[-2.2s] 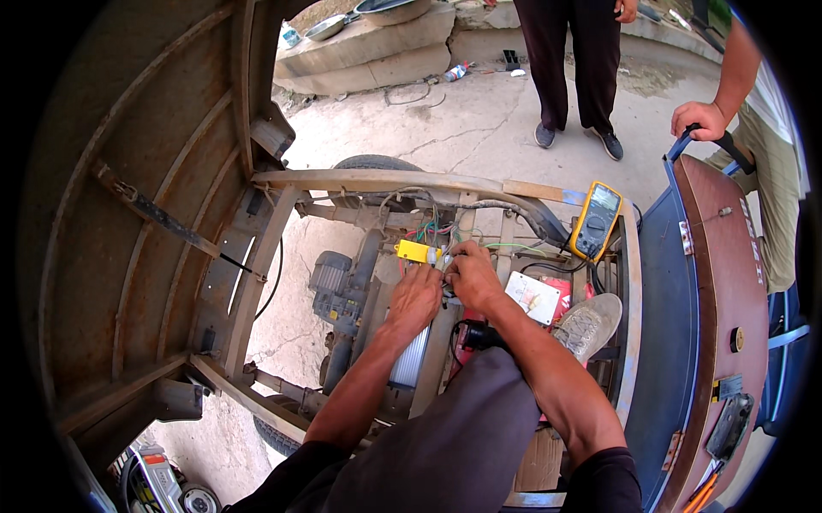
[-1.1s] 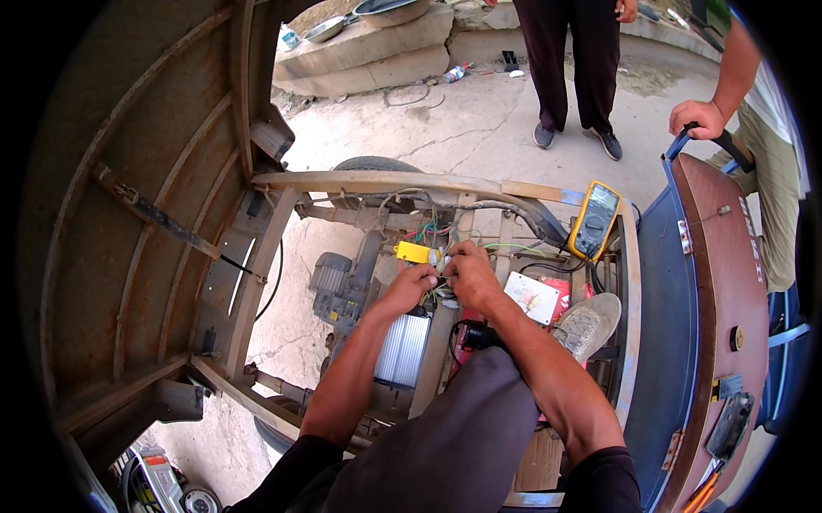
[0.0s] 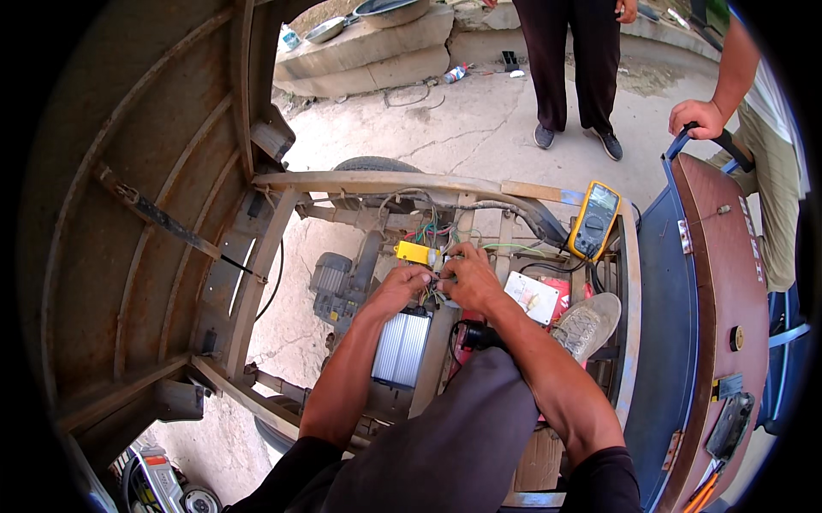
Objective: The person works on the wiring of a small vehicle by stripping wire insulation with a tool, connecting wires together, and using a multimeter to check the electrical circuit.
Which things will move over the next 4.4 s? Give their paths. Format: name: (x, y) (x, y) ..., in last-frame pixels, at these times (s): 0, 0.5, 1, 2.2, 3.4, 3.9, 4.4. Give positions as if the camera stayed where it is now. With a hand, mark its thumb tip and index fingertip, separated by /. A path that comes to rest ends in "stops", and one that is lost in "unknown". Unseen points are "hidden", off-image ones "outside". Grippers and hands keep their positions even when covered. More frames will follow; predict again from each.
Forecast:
right hand: (451, 284)/(446, 280) (443, 279)/(445, 277) (446, 281)/(446, 279) (453, 282)/(447, 278) (546, 326)/(544, 325) (538, 327)/(540, 327) (482, 267)/(485, 266)

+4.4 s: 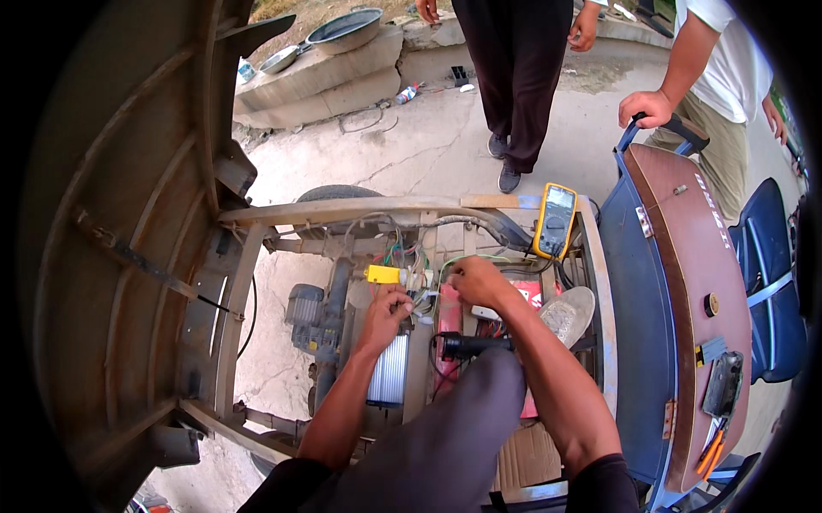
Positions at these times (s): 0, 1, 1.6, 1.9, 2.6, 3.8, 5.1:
left hand: (411, 310)/(409, 305) (424, 293)/(413, 281) (408, 285)/(403, 282) (401, 281)/(399, 282) (408, 289)/(405, 280) (408, 292)/(408, 268) (407, 282)/(403, 277)
right hand: (453, 280)/(456, 279) (433, 288)/(435, 270) (429, 284)/(432, 270) (429, 293)/(427, 285) (433, 268)/(433, 271) (426, 277)/(423, 276) (419, 304)/(412, 300)

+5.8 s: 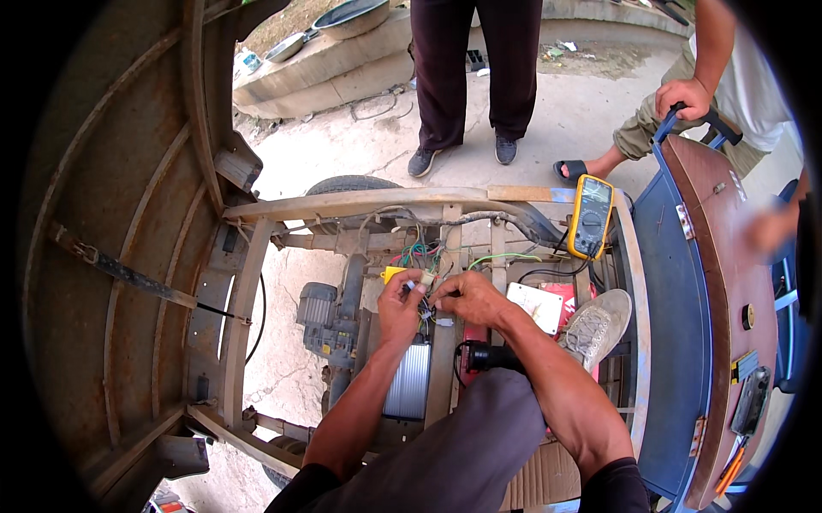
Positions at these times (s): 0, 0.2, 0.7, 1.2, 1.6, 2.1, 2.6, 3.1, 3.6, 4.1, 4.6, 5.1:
right hand: (441, 304)/(435, 301) (440, 304)/(434, 302) (440, 304)/(433, 301) (446, 270)/(440, 264) (445, 268)/(440, 263) (443, 269)/(441, 262) (445, 269)/(446, 258) (441, 275)/(444, 265) (439, 275)/(443, 265) (439, 278)/(441, 274) (436, 307)/(445, 302) (442, 306)/(444, 306)

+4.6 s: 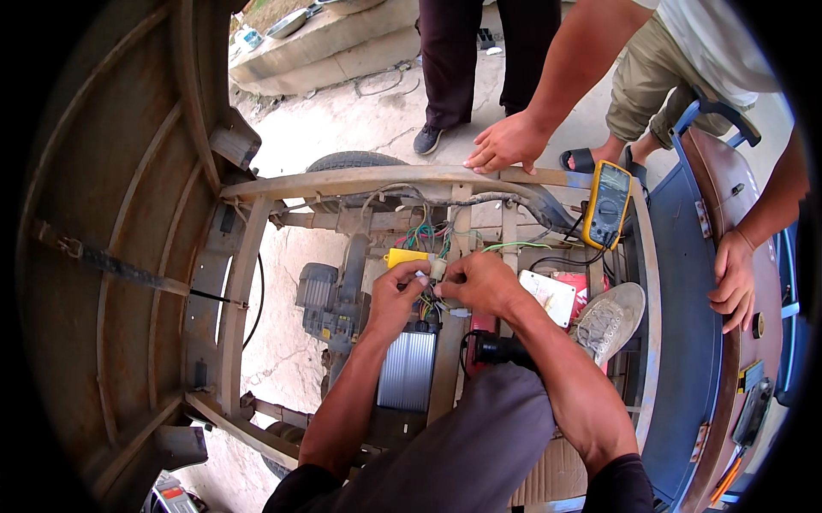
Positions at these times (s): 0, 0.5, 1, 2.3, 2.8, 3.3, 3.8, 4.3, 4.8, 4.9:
bundle of colored wires with white connectors: (434, 281) (438, 282) (444, 279) (440, 273) (448, 268) stops
left hand: (427, 281)/(430, 267) (431, 281)/(432, 268) (426, 277)/(430, 266) (438, 261)/(441, 252) (442, 263)/(447, 250) (442, 268)/(442, 253) (440, 268)/(443, 252) (445, 258)/(448, 245) stops
right hand: (444, 293)/(452, 287) (449, 292)/(451, 291) (467, 259)/(470, 267) (448, 290)/(451, 293) (458, 254)/(456, 253) (456, 251)/(456, 253) (454, 254)/(459, 259) (456, 251)/(454, 253) stops

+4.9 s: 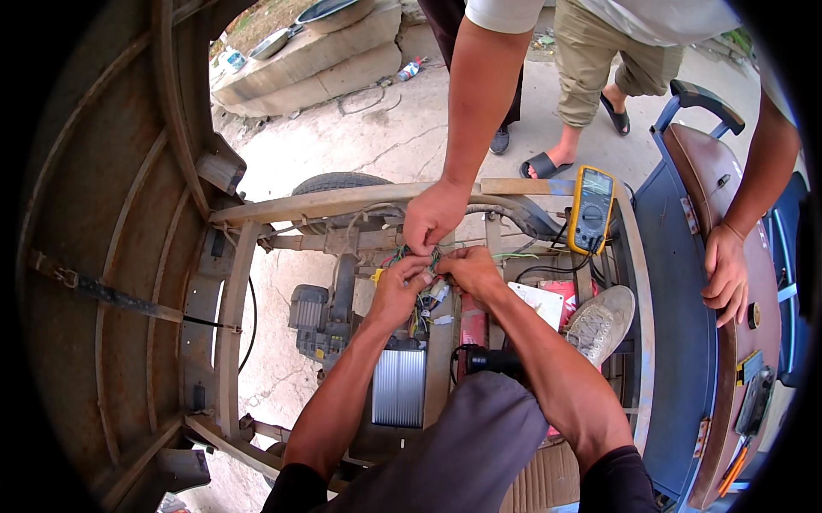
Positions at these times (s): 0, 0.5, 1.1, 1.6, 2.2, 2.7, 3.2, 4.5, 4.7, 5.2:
left hand: (430, 278)/(432, 262) (431, 282)/(433, 264) (434, 268)/(437, 262) (430, 259)/(435, 262) (431, 261)/(435, 260) (426, 259)/(433, 261) (427, 263)/(436, 261) (422, 269)/(425, 267) (425, 268)/(427, 266) (419, 265)/(422, 264)

